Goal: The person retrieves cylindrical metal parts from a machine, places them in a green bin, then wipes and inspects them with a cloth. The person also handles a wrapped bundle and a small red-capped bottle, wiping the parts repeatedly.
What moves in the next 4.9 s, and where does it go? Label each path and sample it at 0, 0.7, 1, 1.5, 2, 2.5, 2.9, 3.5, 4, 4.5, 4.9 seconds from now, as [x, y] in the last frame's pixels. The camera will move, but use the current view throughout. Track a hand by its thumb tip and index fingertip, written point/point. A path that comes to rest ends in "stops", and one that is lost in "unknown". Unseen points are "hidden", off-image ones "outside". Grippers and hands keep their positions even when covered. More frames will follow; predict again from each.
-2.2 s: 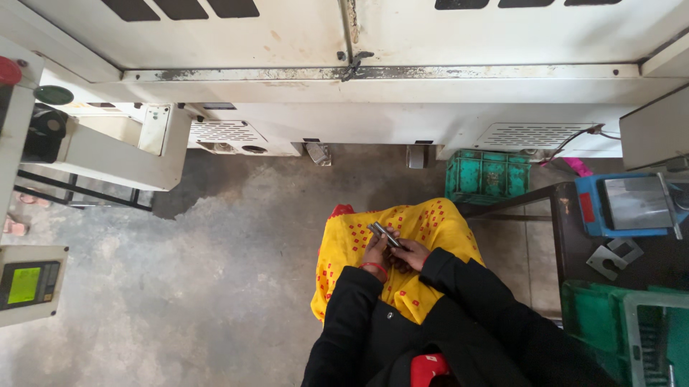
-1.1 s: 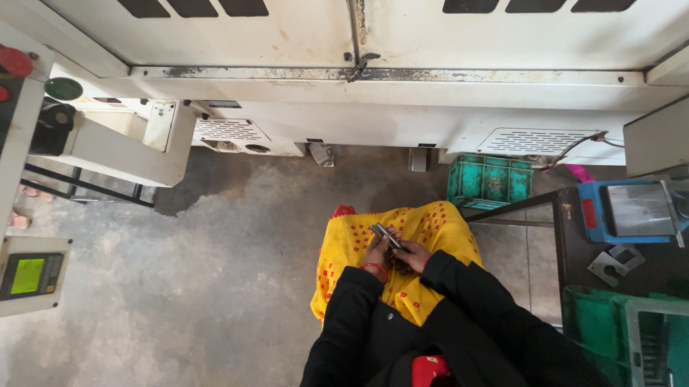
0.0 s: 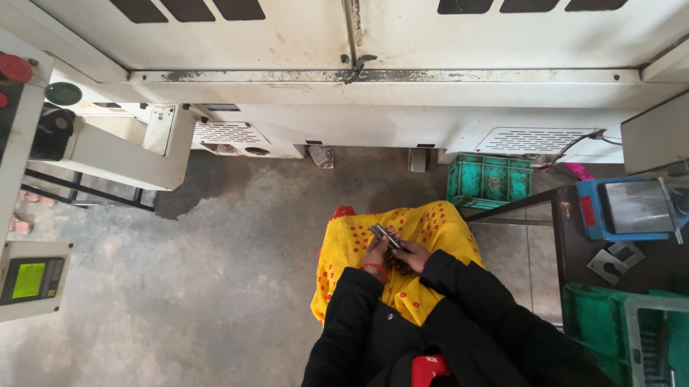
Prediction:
pair of cylindrical metal rods: [385, 236] [385, 235] [370, 235] [357, 232] [345, 213] [374, 221] [386, 238] stops
left hand: [385, 233]/[391, 226] [383, 230]/[389, 223] [357, 227]/[363, 221] [345, 224]/[350, 215] [328, 215]/[332, 203] [362, 215]/[367, 209] [381, 227]/[382, 221] stops
right hand: [391, 248]/[388, 251] [388, 244]/[383, 238] [394, 242]/[389, 237] [393, 240]/[388, 240] [395, 237]/[388, 236] [405, 217]/[392, 226] [396, 230]/[390, 226] [391, 237]/[387, 231] stops

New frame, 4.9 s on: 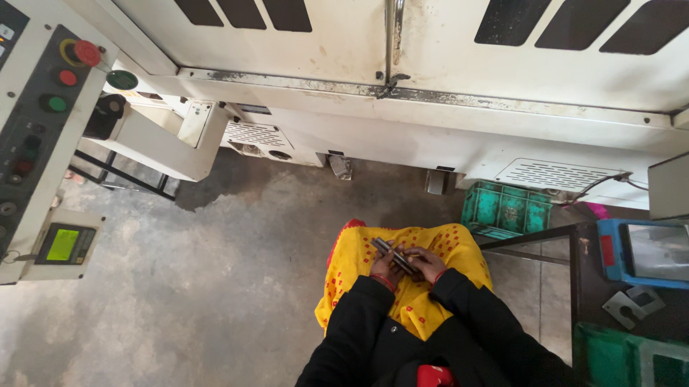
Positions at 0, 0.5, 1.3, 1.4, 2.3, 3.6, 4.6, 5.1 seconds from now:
pair of cylindrical metal rods: [393, 256] [394, 257] [395, 256] [395, 256] [368, 258] [391, 263] [377, 255] [375, 254]
left hand: [391, 244]/[392, 237] [391, 244]/[393, 238] [390, 243]/[393, 236] [390, 243]/[393, 236] [365, 236]/[370, 233] [392, 244]/[404, 243] [373, 243]/[377, 234] [371, 244]/[374, 234]
right hand: [402, 253]/[398, 248] [402, 253]/[397, 247] [402, 253]/[397, 247] [401, 252]/[397, 247] [509, 258]/[495, 255] [393, 270]/[395, 254] [403, 262]/[402, 256] [403, 263]/[401, 259]

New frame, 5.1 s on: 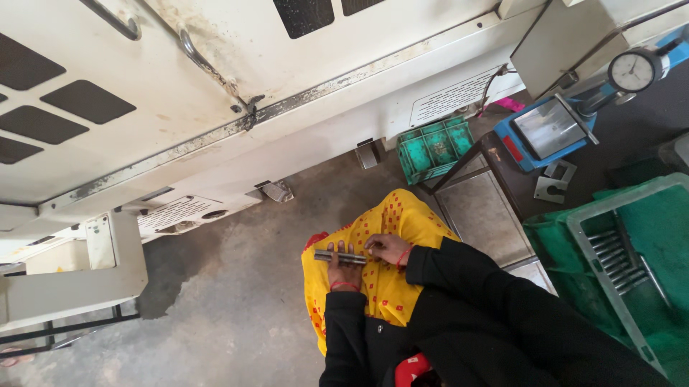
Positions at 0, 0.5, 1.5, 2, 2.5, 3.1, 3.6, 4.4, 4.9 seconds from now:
pair of cylindrical metal rods: [340, 257] [340, 257] [350, 250] [351, 252] [351, 252] [350, 252] [352, 249] stops
left hand: [332, 250]/[330, 239] [331, 249]/[329, 240] [342, 242]/[342, 230] [343, 244]/[347, 232] [342, 243]/[348, 232] [338, 244]/[345, 234] [340, 242]/[346, 232] [340, 238]/[346, 228] [338, 234]/[344, 224]

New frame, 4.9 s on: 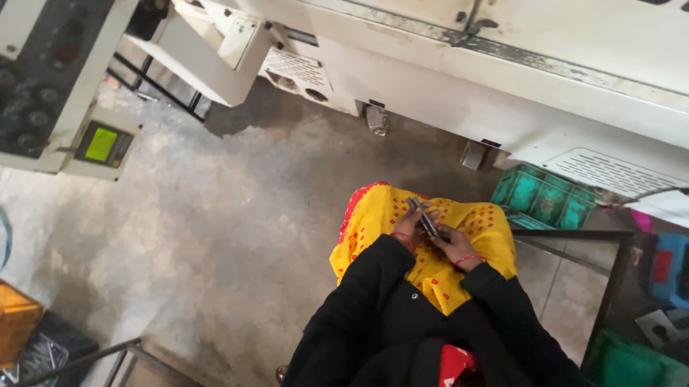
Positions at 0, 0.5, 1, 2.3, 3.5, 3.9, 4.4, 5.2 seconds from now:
left hand: [421, 202]/[431, 198] [429, 199]/[438, 195] [438, 200]/[446, 193] [432, 203]/[439, 196] stops

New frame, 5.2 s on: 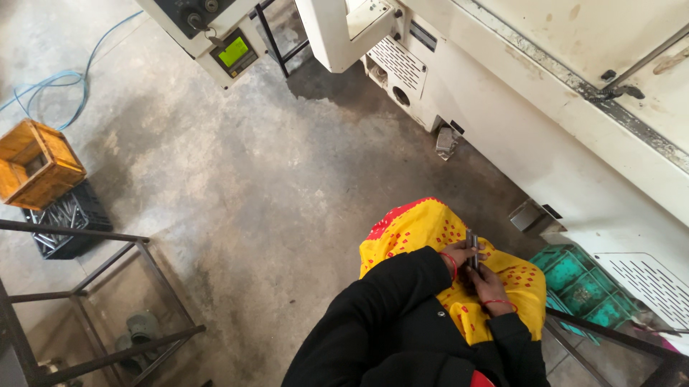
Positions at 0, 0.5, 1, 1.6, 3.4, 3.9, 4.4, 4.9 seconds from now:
pair of cylindrical metal rods: [473, 252] [473, 252] [473, 255] [452, 254] [466, 255] hidden hidden hidden
cloth-wrapped bottle with red cap: hidden hidden hidden hidden [653, 149] [294, 206] [303, 206] [342, 212]
left hand: [482, 243]/[491, 241] [483, 241]/[491, 238] [491, 242]/[499, 239] [459, 239]/[464, 237] [482, 233]/[490, 229] [470, 232]/[478, 228] [472, 227]/[482, 222] [467, 226]/[479, 221]
right hand: [468, 265]/[463, 265] [464, 263]/[462, 263] [469, 272]/[472, 265] outside [612, 258]/[647, 228] [372, 199]/[377, 160] [383, 203]/[389, 169] [400, 220]/[408, 189]

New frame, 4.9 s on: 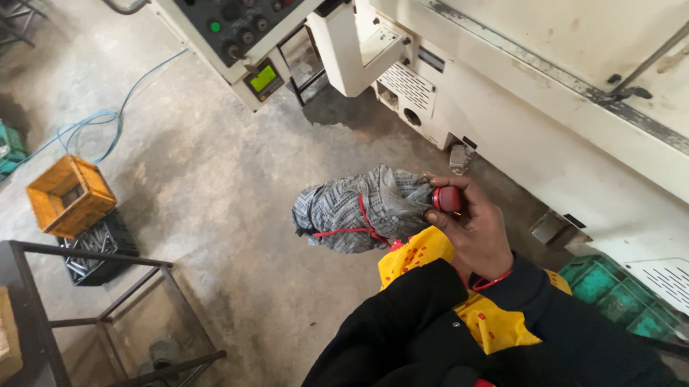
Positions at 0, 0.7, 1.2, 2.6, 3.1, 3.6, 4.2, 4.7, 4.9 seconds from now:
cloth-wrapped bottle with red cap: [371, 210] [404, 255] [409, 251] [407, 250] [456, 187] [469, 184] [480, 180] [476, 186] [470, 200]
left hand: [490, 229]/[501, 224] [476, 237]/[489, 232] [472, 234]/[488, 228] [454, 231]/[495, 215] [497, 237]/[502, 233] [496, 238]/[501, 236] [495, 239]/[501, 237] [499, 235]/[502, 230] [496, 236]/[500, 236]
right hand: [428, 214]/[434, 184] [415, 276]/[411, 250] [418, 273]/[423, 252] [428, 268]/[433, 245] [530, 214]/[527, 204] [543, 216]/[532, 216] [543, 216]/[529, 210] [553, 217]/[553, 213] [525, 223]/[542, 209]

